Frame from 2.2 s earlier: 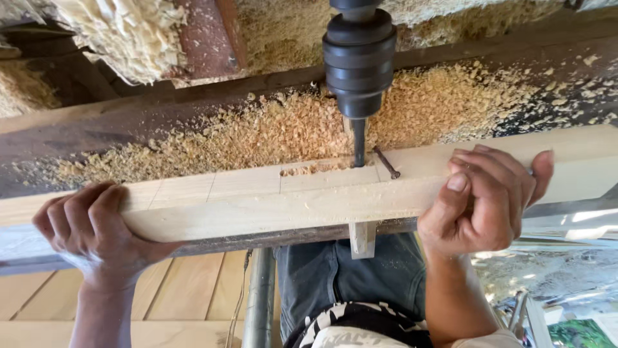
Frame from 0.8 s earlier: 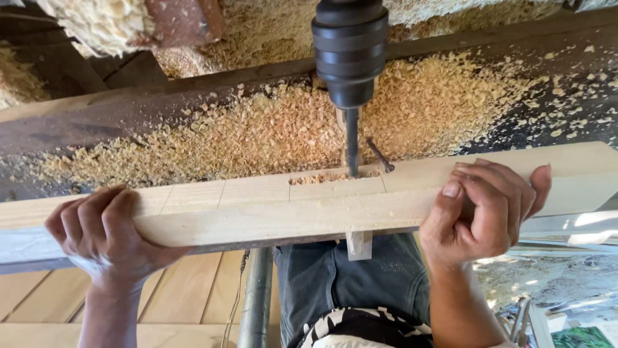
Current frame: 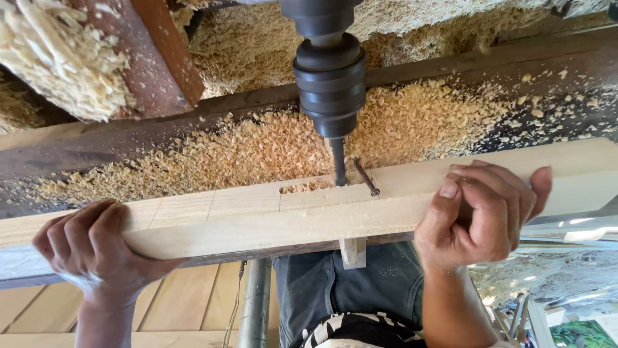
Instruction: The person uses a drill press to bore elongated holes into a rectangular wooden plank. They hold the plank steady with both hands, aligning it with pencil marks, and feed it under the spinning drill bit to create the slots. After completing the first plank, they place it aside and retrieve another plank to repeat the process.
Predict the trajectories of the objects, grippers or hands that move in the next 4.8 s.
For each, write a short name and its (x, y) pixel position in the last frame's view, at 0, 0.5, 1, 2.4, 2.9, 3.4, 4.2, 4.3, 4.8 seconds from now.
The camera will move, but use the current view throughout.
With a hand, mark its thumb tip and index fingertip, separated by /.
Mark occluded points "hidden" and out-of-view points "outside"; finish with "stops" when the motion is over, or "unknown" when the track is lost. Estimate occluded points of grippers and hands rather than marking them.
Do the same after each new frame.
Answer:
pale wooden plank with slot: (280, 217) (281, 223) (275, 218) (281, 214) (286, 220) (288, 219) (294, 227) (296, 227) (296, 211)
left hand: (184, 245)/(120, 214) (190, 255)/(127, 224) (185, 247)/(117, 216) (190, 241)/(121, 215) (193, 240)/(130, 217) (203, 240)/(134, 215) (205, 246)/(138, 224) (207, 238)/(140, 221) (203, 239)/(136, 212)
right hand: (456, 181)/(450, 186) (451, 196)/(444, 201) (457, 181)/(448, 183) (460, 176)/(456, 179) (460, 189)/(455, 192) (462, 187)/(460, 193) (463, 197)/(457, 200) (464, 198)/(457, 202) (481, 173)/(474, 181)

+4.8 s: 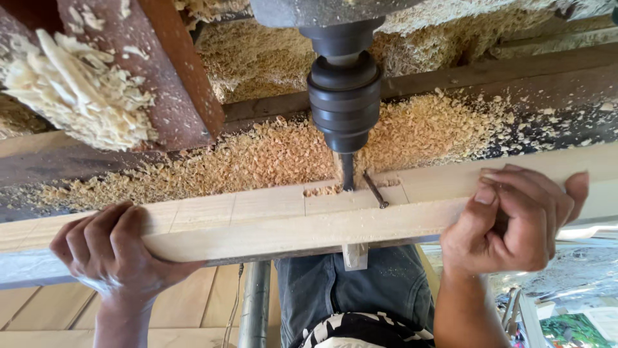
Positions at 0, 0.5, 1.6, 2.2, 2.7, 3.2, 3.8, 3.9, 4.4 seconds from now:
pale wooden plank with slot: (303, 220) (310, 235) (315, 229) (315, 220) (322, 234) (321, 225) (329, 228) (328, 232) (326, 221)
left hand: (208, 246)/(139, 220) (217, 246)/(151, 226) (222, 256)/(157, 229) (214, 251)/(147, 219) (230, 252)/(162, 228) (222, 252)/(154, 223) (231, 256)/(166, 227) (236, 256)/(170, 230) (227, 248)/(159, 218)
right hand: (490, 185)/(482, 191) (477, 211)/(471, 213) (493, 199)/(485, 202) (505, 185)/(497, 186) (493, 207)/(485, 210) (506, 190)/(497, 194) (506, 197)/(496, 200) (502, 202)/(493, 203) (513, 187)/(505, 188)

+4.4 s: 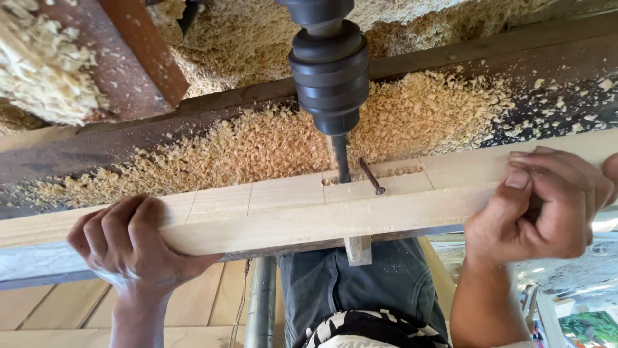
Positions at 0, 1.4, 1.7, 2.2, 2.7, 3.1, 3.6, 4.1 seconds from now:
pale wooden plank with slot: (323, 209) (335, 218) (338, 216) (340, 207) (342, 204) (308, 205) (301, 209) (303, 207)
left hand: (224, 239)/(154, 209) (238, 247)/(170, 217) (243, 243)/(174, 216) (238, 238)/(166, 210) (239, 236)/(162, 203) (196, 244)/(133, 209) (202, 240)/(138, 208) (201, 241)/(139, 212)
right hand: (521, 168)/(514, 171) (520, 187)/(510, 186) (528, 185)/(518, 185) (539, 168)/(532, 165) (549, 157)/(537, 156) (502, 166)/(490, 171) (489, 175)/(482, 173) (491, 174)/(485, 177)

